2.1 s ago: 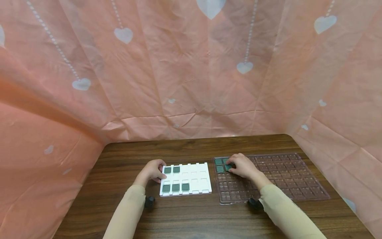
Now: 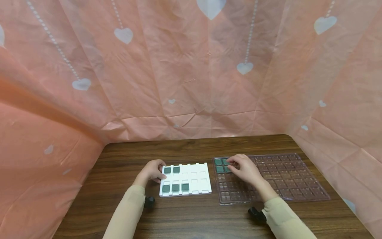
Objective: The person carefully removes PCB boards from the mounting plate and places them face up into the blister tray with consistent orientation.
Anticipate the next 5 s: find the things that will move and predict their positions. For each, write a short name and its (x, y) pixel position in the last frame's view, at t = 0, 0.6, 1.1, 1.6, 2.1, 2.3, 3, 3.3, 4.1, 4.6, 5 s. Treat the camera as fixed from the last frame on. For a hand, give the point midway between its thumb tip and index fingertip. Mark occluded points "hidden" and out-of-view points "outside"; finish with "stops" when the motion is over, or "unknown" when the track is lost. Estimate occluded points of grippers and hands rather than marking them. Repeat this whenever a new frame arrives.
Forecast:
right hand: (231, 165) (222, 166) (213, 169) (203, 173) (194, 178) (192, 179) (188, 184) (188, 186) stops

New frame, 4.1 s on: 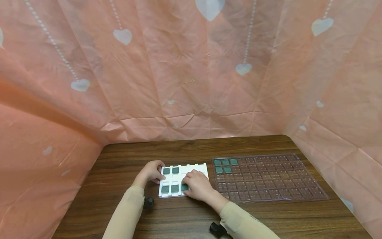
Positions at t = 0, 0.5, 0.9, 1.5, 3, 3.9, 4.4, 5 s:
green square PCB board: (184, 188) (184, 188) (184, 188) (184, 187) (198, 179) (215, 173) (226, 170) (234, 168)
right hand: (187, 188) (187, 188) (186, 188) (186, 187) (200, 180) (217, 173) (228, 171) (236, 168)

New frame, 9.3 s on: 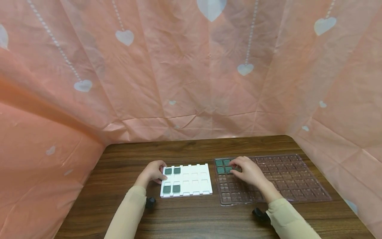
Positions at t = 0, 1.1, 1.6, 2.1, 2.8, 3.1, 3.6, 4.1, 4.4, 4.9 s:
right hand: (233, 168) (215, 170) (206, 172) (196, 173) (187, 169) (184, 168) (180, 168) stops

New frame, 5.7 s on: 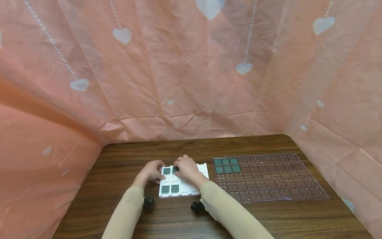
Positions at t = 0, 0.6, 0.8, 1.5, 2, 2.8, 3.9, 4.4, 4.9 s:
green square PCB board: (175, 169) (175, 169) (176, 169) (179, 170) (183, 169) (195, 169) (214, 173) (219, 174) (222, 176)
right hand: (177, 170) (177, 170) (177, 170) (181, 169) (185, 170) (197, 169) (216, 173) (222, 174) (224, 176)

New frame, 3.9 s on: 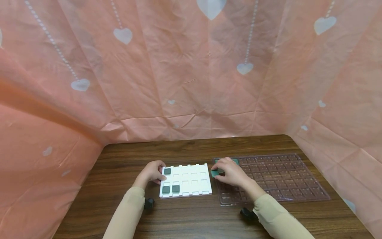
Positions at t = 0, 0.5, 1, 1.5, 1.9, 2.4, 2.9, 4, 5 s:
green square PCB board: (215, 173) (220, 174) (222, 176) stops
right hand: (217, 173) (222, 175) (225, 176) (224, 177) (224, 177) (224, 176) (226, 175) (205, 174) (185, 184)

